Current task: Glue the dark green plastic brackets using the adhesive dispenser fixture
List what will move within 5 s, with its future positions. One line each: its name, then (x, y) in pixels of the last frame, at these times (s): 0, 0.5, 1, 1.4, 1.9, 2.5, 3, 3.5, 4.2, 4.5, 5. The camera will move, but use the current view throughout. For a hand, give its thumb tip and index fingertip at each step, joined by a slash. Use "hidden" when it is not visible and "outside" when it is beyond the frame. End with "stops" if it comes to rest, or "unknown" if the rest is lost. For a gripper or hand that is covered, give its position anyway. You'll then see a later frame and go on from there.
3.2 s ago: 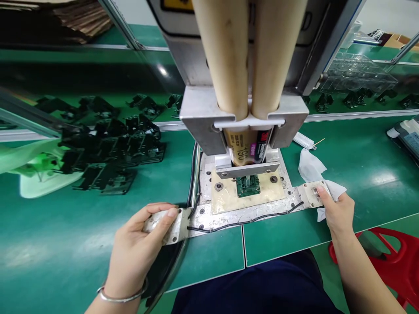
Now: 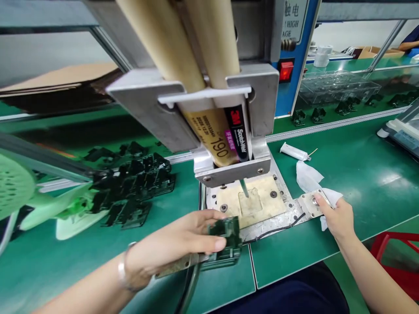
dark green plastic bracket: (223, 242) (250, 196) (249, 201) stops
left hand: (231, 239)/(233, 219) (256, 207)/(245, 187) (190, 229)/(185, 217) (183, 238)/(178, 226) (181, 233)/(178, 231) (180, 232)/(178, 230) (181, 232)/(179, 230) (181, 234)/(178, 233) (187, 239)/(179, 232) (186, 237)/(179, 232) (187, 234)/(180, 231)

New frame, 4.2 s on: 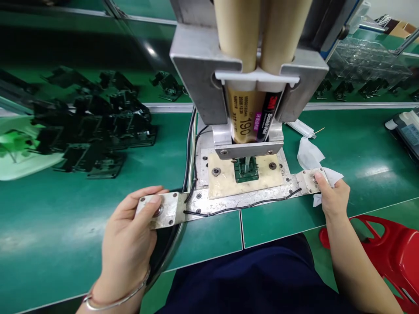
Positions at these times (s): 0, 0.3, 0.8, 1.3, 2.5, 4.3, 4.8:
dark green plastic bracket: (246, 169) (246, 169) (246, 169) (246, 169) outside hidden hidden
white wiping cloth: (330, 181) (330, 181) (330, 181) (330, 180) (267, 288) (332, 189) (330, 189)
left hand: (169, 198)/(159, 190) (168, 196)/(159, 189) (169, 192)/(161, 189) (175, 191)/(154, 176) (256, 265)/(247, 300) unknown

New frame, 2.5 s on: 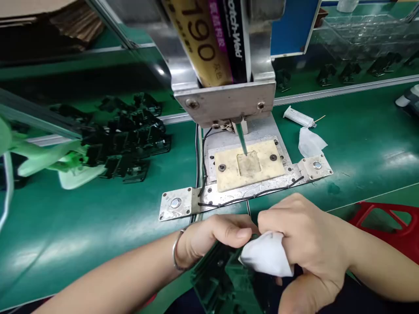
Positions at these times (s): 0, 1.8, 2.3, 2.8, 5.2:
dark green plastic bracket: hidden hidden hidden (228, 194) (248, 161)
white wiping cloth: (266, 255) (339, 174) (337, 175) (338, 173) (328, 167)
right hand: outside/(287, 274) (329, 169)/(325, 174) (326, 169)/(322, 170) (328, 166)/(323, 166) (314, 158)/(313, 161)

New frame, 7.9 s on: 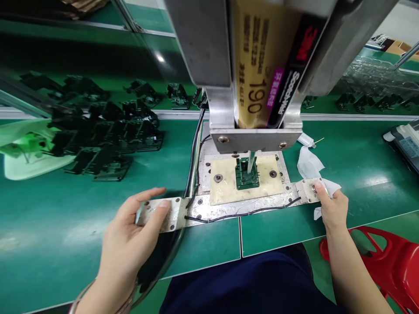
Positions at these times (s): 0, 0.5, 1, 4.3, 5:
dark green plastic bracket: (247, 174) (247, 173) (236, 212) hidden hidden
dark green plastic bracket: hidden hidden hidden (246, 187) (247, 176)
left hand: (167, 200)/(162, 194) (253, 185)/(241, 162) (248, 197)/(232, 193) (252, 189)/(245, 170) (184, 185)/(179, 168)
right hand: (314, 182)/(315, 182) (313, 182)/(314, 182) (317, 184)/(318, 184) (321, 183)/(317, 182) (312, 182)/(311, 190)

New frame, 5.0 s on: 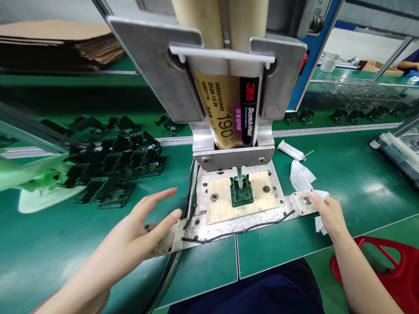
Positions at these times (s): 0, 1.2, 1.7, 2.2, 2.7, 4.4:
left hand: (183, 207)/(179, 191) (165, 221)/(167, 218) (166, 221)/(167, 219) (166, 220)/(167, 218) (166, 220)/(166, 218) (168, 224)/(157, 221)
right hand: (306, 194)/(308, 202) (307, 194)/(311, 194) (307, 195)/(311, 194) (308, 195)/(311, 191) stops

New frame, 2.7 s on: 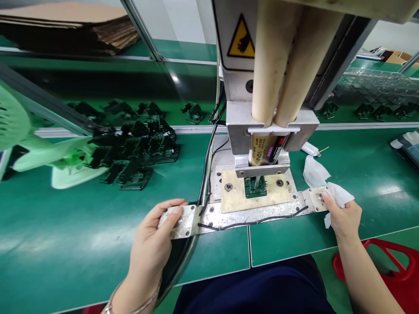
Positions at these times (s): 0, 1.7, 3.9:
dark green plastic bracket: (255, 186) (255, 186) (251, 303)
left hand: (183, 205)/(181, 203) (185, 209)/(174, 205) outside/(238, 262)

